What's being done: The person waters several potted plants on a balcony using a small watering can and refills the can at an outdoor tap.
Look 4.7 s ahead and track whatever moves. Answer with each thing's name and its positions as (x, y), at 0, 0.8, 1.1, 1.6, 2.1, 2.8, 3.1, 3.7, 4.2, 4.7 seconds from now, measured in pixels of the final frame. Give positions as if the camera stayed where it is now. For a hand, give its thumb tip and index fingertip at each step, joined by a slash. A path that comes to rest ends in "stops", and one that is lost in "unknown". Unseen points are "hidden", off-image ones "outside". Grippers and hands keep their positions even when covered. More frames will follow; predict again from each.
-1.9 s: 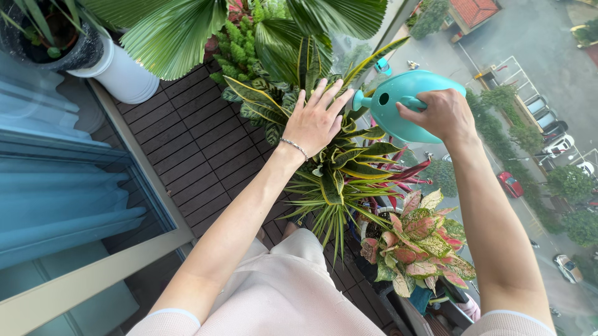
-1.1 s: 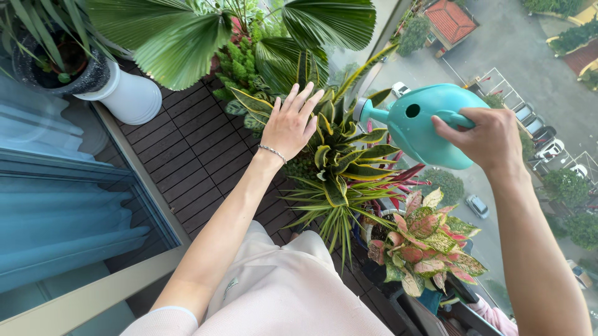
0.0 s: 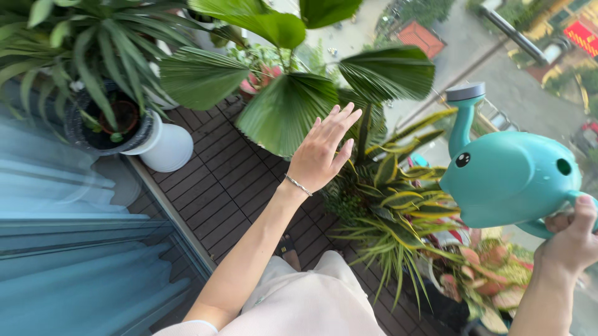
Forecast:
teal elephant-shaped watering can: (509, 177) (399, 34) (352, 27) (218, 63) (178, 58) (172, 59) (165, 45) (186, 43) (196, 36) (207, 38)
left hand: (351, 142)/(357, 110) (200, 62)/(189, 32) (134, 44)/(120, 14) (76, 46)/(68, 18) (81, 44)/(69, 20) (140, 56)/(143, 38) (138, 67)/(144, 58) (137, 59)/(137, 36) (135, 50)/(136, 25) (134, 46)/(135, 21)
right hand: (580, 202)/(570, 217) (466, 50)/(461, 84) (412, 49)/(408, 89) (256, 74)/(260, 109) (210, 60)/(212, 78) (183, 50)/(189, 71) (170, 30)/(188, 37) (184, 25)/(198, 37) (195, 6)/(206, 21) (206, 3)/(222, 15)

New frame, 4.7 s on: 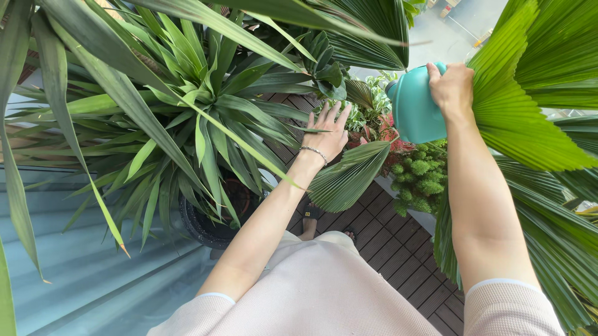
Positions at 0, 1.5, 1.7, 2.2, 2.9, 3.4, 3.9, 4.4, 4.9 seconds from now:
teal elephant-shaped watering can: (419, 105) (423, 96) (425, 95) (438, 93) (440, 97) (437, 88) (442, 78) (463, 69) (519, 53)
left hand: (344, 133)/(348, 104) (346, 126)/(349, 96) (347, 127)/(350, 96) (348, 127)/(349, 100) (350, 126)/(352, 97) (352, 123)/(356, 92) (353, 121)/(357, 86) (353, 119)/(358, 84) (363, 120)/(371, 85)
right hand: (429, 64)/(444, 74) (432, 45)/(447, 68) (441, 43)/(454, 64) (478, 42)/(476, 64) (489, 46)/(483, 62) (486, 37)/(480, 53) (491, 18)/(485, 39) outside/(523, 26) outside

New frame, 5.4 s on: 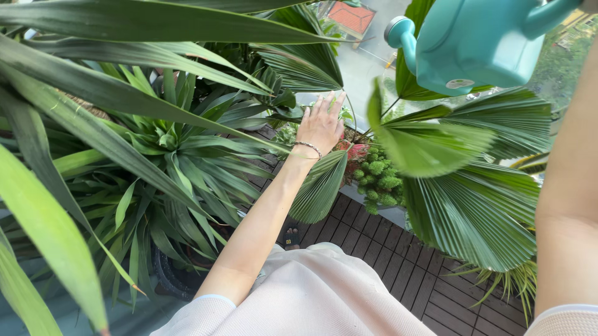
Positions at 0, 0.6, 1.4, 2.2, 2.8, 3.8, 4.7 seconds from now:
teal elephant-shaped watering can: (478, 42) (557, 46) (535, 53) (549, 24) outside outside outside
left hand: (341, 120)/(342, 92) (370, 98)/(368, 74) (367, 96)/(364, 69) (385, 79)/(380, 55) (445, 58)/(445, 27) (452, 62)/(451, 34) (488, 83)/(492, 54)
right hand: outside/(534, 6) outside outside outside outside outside outside

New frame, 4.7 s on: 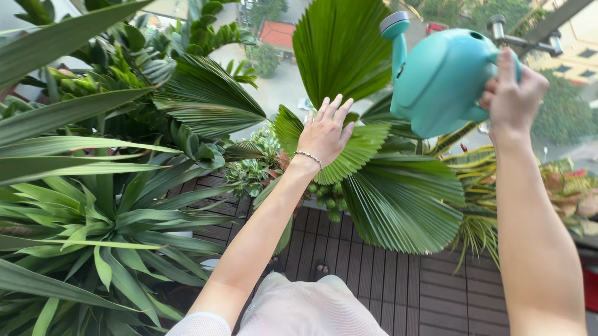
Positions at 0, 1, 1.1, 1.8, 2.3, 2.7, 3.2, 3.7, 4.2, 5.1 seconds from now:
teal elephant-shaped watering can: (443, 82) outside outside outside outside outside outside outside outside outside
left hand: (352, 127)/(348, 100) (517, 269)/(533, 242) (539, 296)/(558, 271) outside outside outside outside outside outside outside
right hand: (507, 53)/(500, 81) outside outside outside outside outside outside outside outside outside

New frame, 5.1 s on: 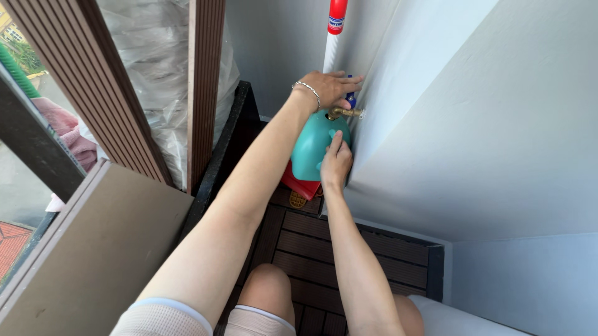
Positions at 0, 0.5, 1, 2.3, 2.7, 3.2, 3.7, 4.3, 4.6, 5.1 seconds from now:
left hand: (349, 112)/(359, 87) (356, 110)/(362, 88) (356, 109)/(360, 86) (357, 105)/(361, 83) (359, 105)/(362, 82) (356, 106)/(360, 84) (356, 107)/(360, 84) (359, 105)/(354, 71) (365, 104)/(349, 74) (355, 105)/(343, 76)

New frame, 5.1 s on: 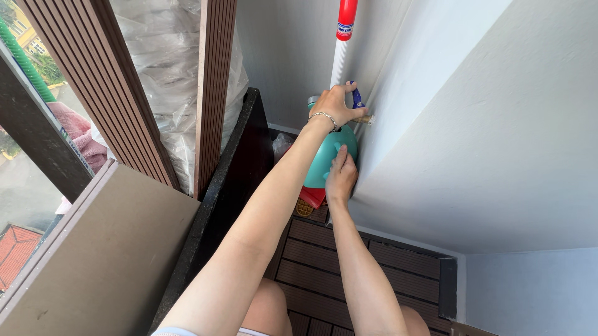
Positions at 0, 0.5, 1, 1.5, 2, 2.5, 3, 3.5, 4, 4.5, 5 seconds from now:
teal elephant-shaped watering can: (329, 156) (321, 156) (311, 192) (345, 240) outside hidden hidden hidden outside outside outside
left hand: (365, 115)/(353, 85) (355, 115)/(353, 83) (293, 161)/(284, 131) (251, 280)/(223, 214) unknown
right hand: (344, 145)/(331, 158) (337, 146)/(327, 159) (331, 200)/(321, 210) (410, 309)/(378, 333) unknown

